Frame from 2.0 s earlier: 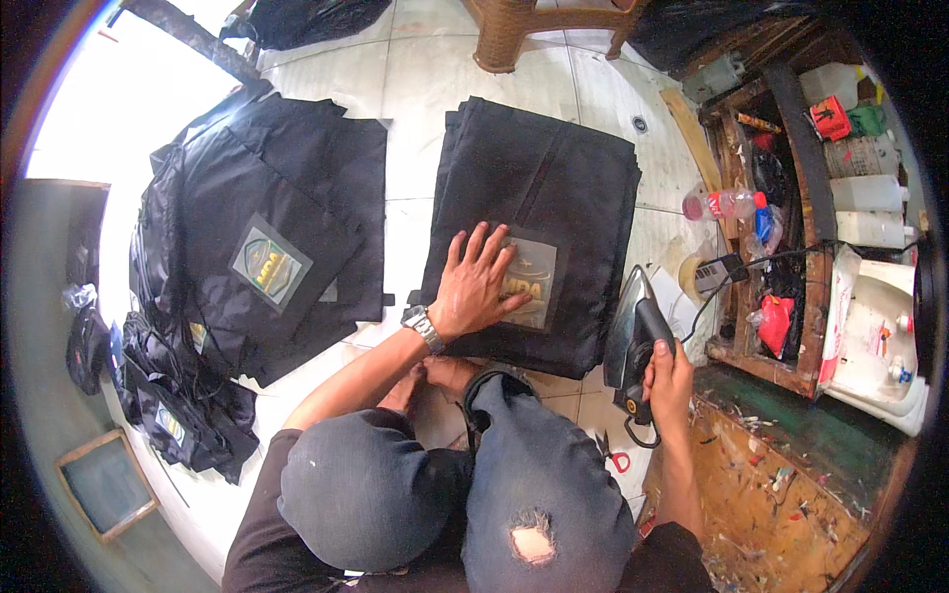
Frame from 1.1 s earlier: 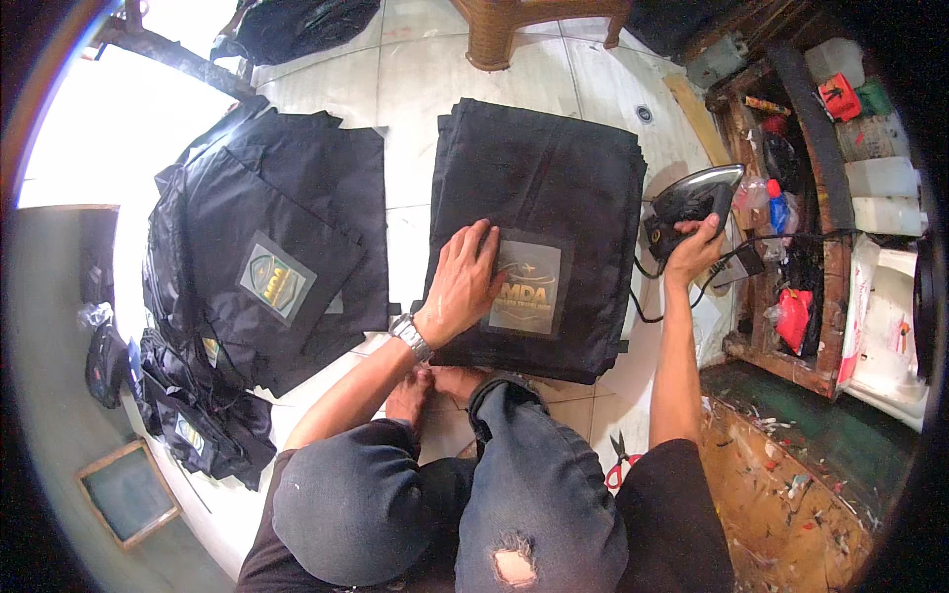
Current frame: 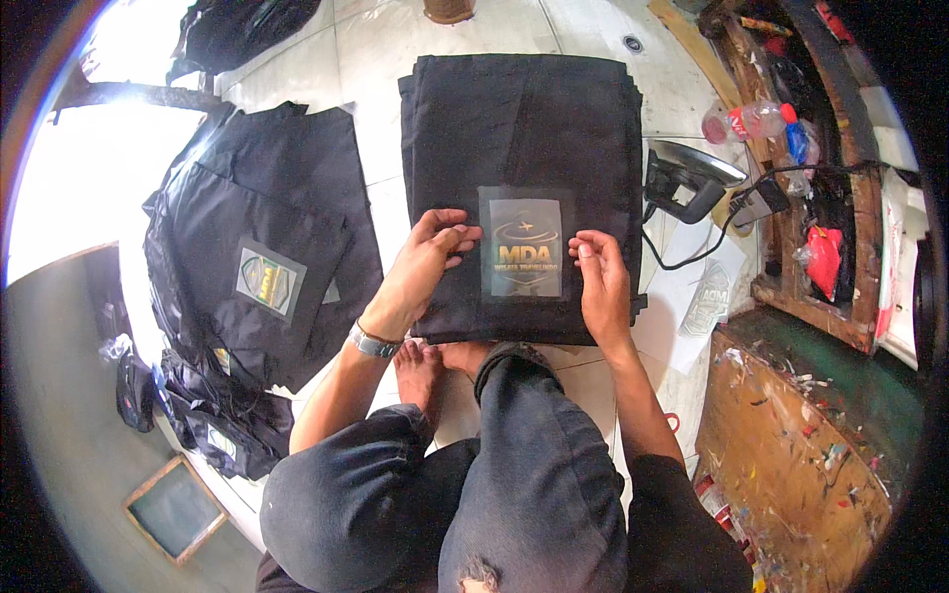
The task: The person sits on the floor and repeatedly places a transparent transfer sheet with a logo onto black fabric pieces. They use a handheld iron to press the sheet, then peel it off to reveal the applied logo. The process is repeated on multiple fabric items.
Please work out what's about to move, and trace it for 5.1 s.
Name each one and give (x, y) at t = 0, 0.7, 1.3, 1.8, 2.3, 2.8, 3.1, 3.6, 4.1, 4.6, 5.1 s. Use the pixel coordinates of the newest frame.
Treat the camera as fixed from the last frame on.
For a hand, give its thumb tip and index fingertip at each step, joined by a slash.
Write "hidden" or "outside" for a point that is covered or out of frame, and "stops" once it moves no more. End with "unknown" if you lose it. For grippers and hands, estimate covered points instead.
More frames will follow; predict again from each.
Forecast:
transparent transfer sheet: (525, 248) (525, 247) (528, 247) (534, 254) (383, 188) (340, 216) (329, 195) (358, 353) stops
black fabric piece with logo: (261, 258) (261, 258) (261, 258) (261, 258) (261, 258) (261, 258) (261, 258) (261, 258) (286, 248) (307, 248) (310, 251)
transparent transfer sheet: (268, 280) (268, 280) (268, 280) (268, 280) (268, 280) (268, 280) (268, 280) (268, 280) (310, 270) (333, 269) (345, 265)
left hand: (457, 227)/(465, 216) (493, 267)/(496, 263) (505, 265)/(503, 255) (507, 277)/(509, 263) (357, 219)/(360, 198) (328, 240)/(330, 222) (326, 211)/(328, 196) (321, 298)/(299, 294) (316, 318)/(304, 324) (338, 292)/(301, 277) (341, 291)/(307, 276)

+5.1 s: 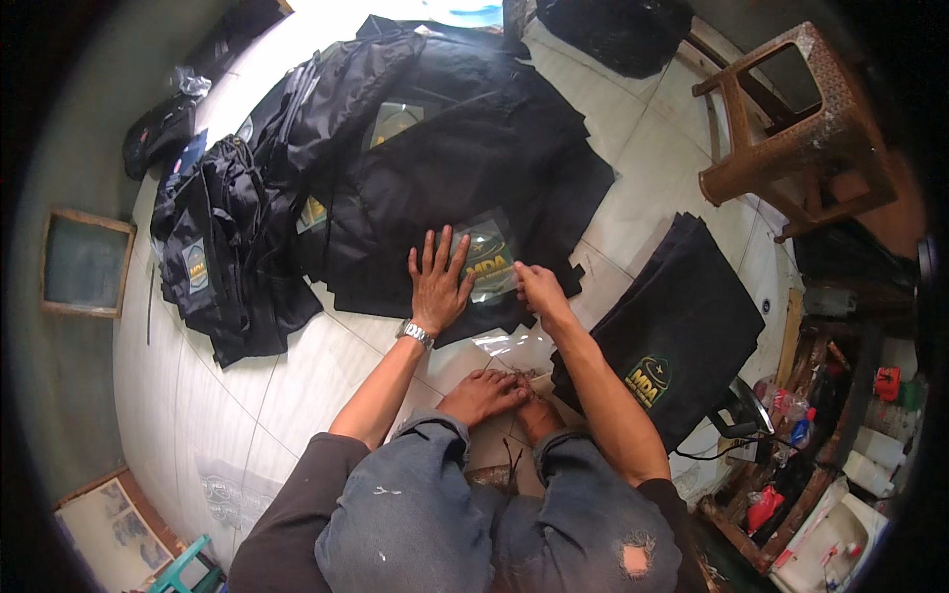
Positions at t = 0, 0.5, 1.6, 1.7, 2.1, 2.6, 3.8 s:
left hand: (472, 275)/(464, 238) (473, 272)/(468, 236) (475, 273)/(452, 233) (475, 273)/(452, 233) (473, 271)/(452, 233) (466, 269)/(450, 234) (454, 267)/(437, 233)
right hand: (514, 262)/(512, 279) (514, 232)/(509, 254) (482, 220)/(497, 250) (487, 223)/(504, 256) (501, 238)/(520, 275) (497, 234)/(507, 266) (495, 280)/(498, 274)

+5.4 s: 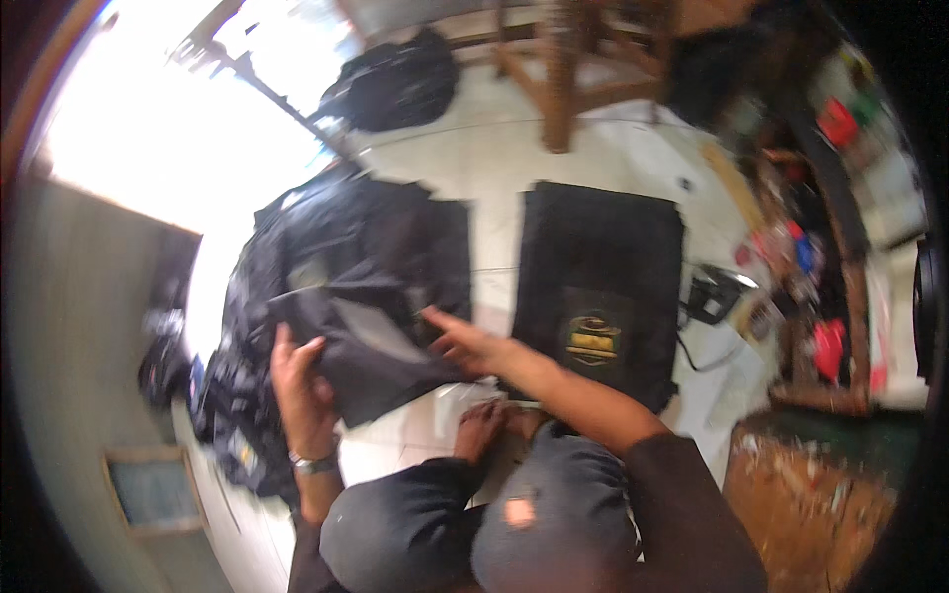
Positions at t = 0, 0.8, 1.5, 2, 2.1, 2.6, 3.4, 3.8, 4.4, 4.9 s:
black fabric piece with logo: (363, 341) (593, 289) (524, 288) stops
transparent transfer sheet: hidden (393, 328) (402, 321) (397, 323) (395, 323) (398, 324) (404, 324) (409, 322) (408, 318) (415, 317)
left hand: (323, 344)/(301, 312) (528, 337)/(519, 289) (395, 357)/(388, 369) (395, 358)/(387, 366) (395, 357)/(386, 365) (399, 356)/(387, 365) (401, 357)/(388, 365) (401, 356)/(390, 363) (411, 352)/(390, 362) (411, 349)/(381, 366)
right hand: (433, 309)/(435, 330) (669, 329)/(682, 303) (428, 280)/(440, 287) (423, 277)/(431, 291) (418, 277)/(428, 295) (409, 273)/(424, 297) (414, 277)/(439, 313) (423, 305)/(438, 339) (426, 330)/(419, 342) (433, 335)/(427, 348)

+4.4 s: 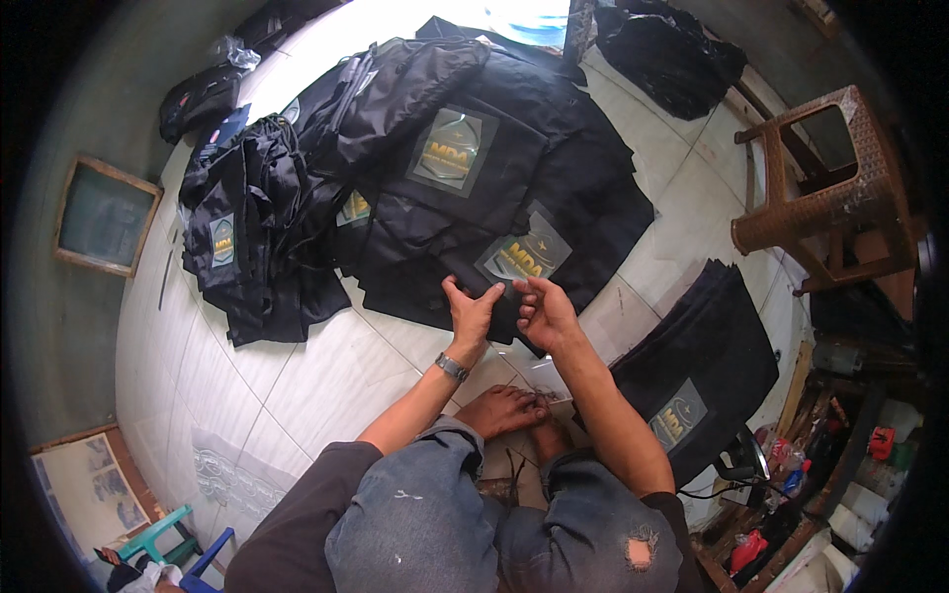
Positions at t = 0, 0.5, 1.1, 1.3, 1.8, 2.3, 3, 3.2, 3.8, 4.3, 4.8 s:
left hand: (499, 285)/(462, 272) (504, 284)/(452, 270) (474, 281)/(445, 257) (479, 269)/(466, 252) (482, 222)/(481, 205) (497, 232)/(483, 201) stops
right hand: (530, 278)/(514, 283) (529, 286)/(514, 293) (558, 263)/(546, 278) (570, 216)/(549, 244) (523, 192)/(530, 226) (492, 198)/(505, 220) (479, 216)/(504, 237) (473, 225)/(495, 236) (470, 231)/(490, 241) (472, 228)/(504, 247) (473, 236)/(509, 239)

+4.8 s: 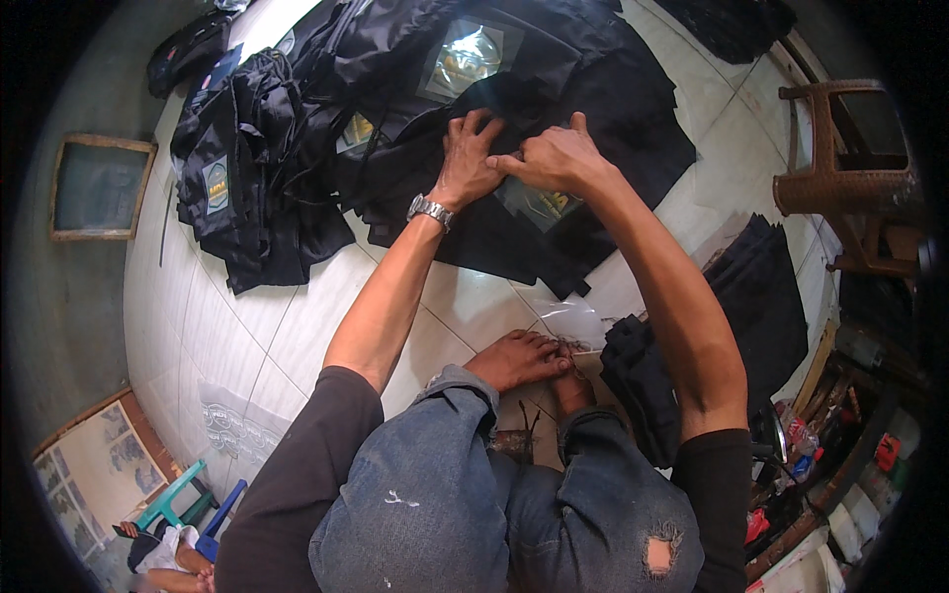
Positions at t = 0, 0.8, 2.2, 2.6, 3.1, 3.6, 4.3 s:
black fabric piece with logo: (537, 188) (538, 190) (554, 171) (632, 165) (742, 371) (730, 339) (730, 339)
transparent transfer sheet: (544, 199) (544, 201) (682, 151) (735, 143) hidden hidden hidden
black fabric piece with logo: (477, 52) (477, 52) (477, 52) (477, 52) (477, 52) (477, 52) (549, 216)
transparent transfer sheet: (467, 59) (467, 59) (467, 59) (467, 59) (467, 59) (467, 59) (567, 215)
left hand: (513, 160)/(500, 122) (516, 163)/(502, 123) (484, 152)/(460, 130) (514, 143)/(514, 150) (638, 338)/(640, 338) (532, 192)/(527, 169) (564, 255)/(571, 228)
right hand: (493, 162)/(534, 167) (484, 181)/(498, 175) (662, 175)/(672, 176) (708, 135)/(715, 142) (755, 412)/(763, 400) (725, 335)/(739, 318) (606, 198)/(612, 193)

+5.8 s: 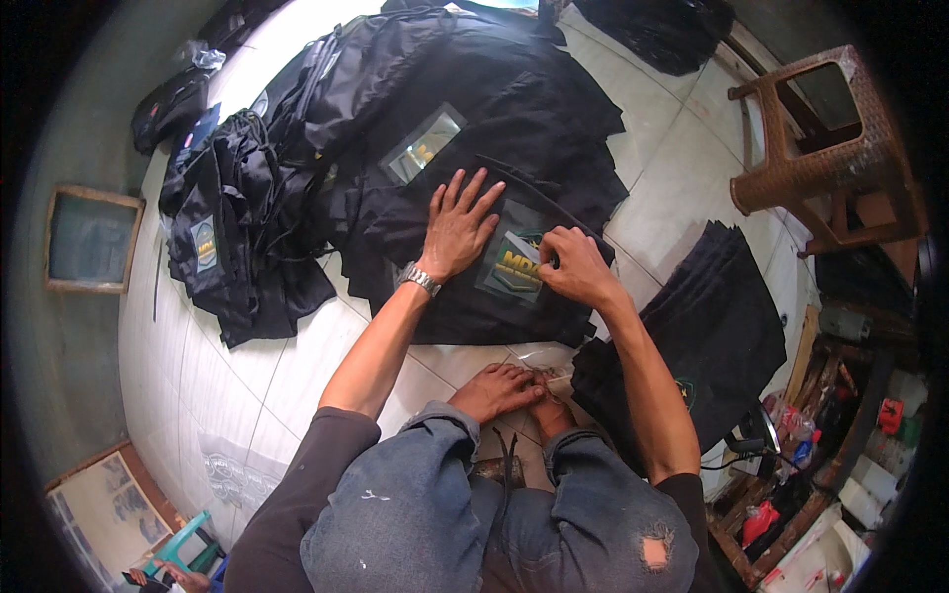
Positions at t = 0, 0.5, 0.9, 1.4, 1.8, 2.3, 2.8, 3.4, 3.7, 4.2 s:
right hand: (546, 266)/(548, 258) (527, 250)/(527, 237) (531, 251)/(533, 243) (545, 254)/(555, 263) (542, 261)/(549, 275) (537, 273)/(538, 290) (528, 283)/(521, 296) (524, 272)/(503, 284) (533, 267)/(502, 274) (497, 292)/(499, 263)

